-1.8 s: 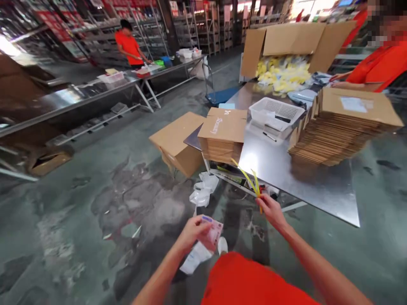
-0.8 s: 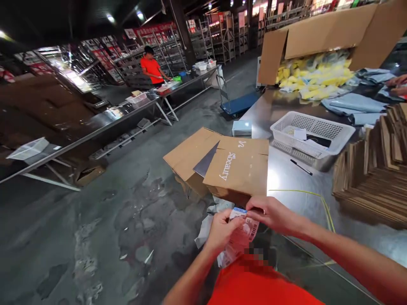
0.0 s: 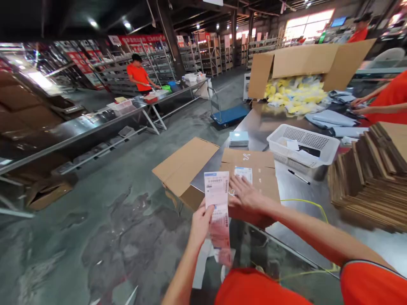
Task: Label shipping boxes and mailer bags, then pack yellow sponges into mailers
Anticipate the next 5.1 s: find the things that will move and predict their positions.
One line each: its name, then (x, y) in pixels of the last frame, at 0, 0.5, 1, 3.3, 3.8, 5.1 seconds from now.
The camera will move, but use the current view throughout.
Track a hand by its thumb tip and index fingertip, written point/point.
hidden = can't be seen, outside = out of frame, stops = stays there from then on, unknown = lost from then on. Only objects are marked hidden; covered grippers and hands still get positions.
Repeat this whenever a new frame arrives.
strip of shipping labels: (218, 212) (245, 210) (258, 213) (266, 222) (258, 235) (239, 215)
flat Sbeauty cardboard box: (249, 180) (273, 177) outside hidden hidden hidden
flat Sbeauty cardboard box: hidden (230, 178) (230, 178) outside hidden outside
flat Sbeauty cardboard box: hidden hidden hidden (260, 178) (260, 178) (277, 177)
left hand: (214, 208)/(215, 218) (243, 215)/(241, 211) (264, 222)/(258, 222) (270, 220)/(269, 224) (261, 222)/(252, 209) (247, 224)/(249, 226)
right hand: (231, 201)/(228, 185) (323, 189)/(313, 184) outside outside (259, 210)/(261, 215) (324, 190)/(315, 189)

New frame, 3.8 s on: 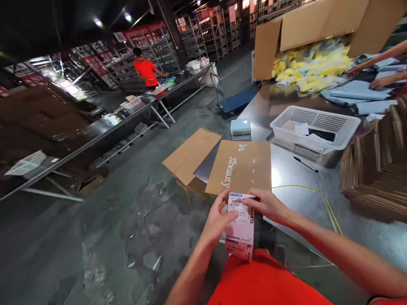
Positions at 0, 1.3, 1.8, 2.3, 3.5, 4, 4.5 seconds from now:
strip of shipping labels: (240, 225) (226, 205) (254, 215) (243, 218) (225, 195) (246, 205) hidden
flat Sbeauty cardboard box: (242, 167) (268, 167) outside hidden outside hidden hidden
flat Sbeauty cardboard box: hidden (232, 169) (232, 169) (232, 169) (235, 170) outside outside
left hand: (241, 212)/(238, 199) (232, 213)/(237, 215) (255, 215)/(255, 218) (244, 218)/(238, 203) (215, 207)/(221, 204) (242, 215)/(243, 214) unknown
right hand: (244, 201)/(248, 205) (319, 181)/(311, 179) outside (246, 199)/(248, 204) (254, 192)/(254, 184) outside (285, 195)/(278, 178)

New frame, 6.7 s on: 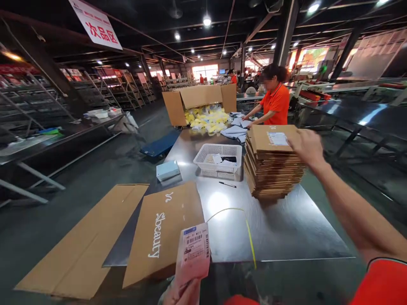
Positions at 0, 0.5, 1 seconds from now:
strip of shipping labels: (193, 254) (177, 299) (171, 289)
left hand: (202, 269)/(198, 268) (172, 302)/(179, 268) (167, 293)/outside
right hand: (284, 141)/(288, 135) (182, 255)/(185, 261) (175, 218)/(176, 211)

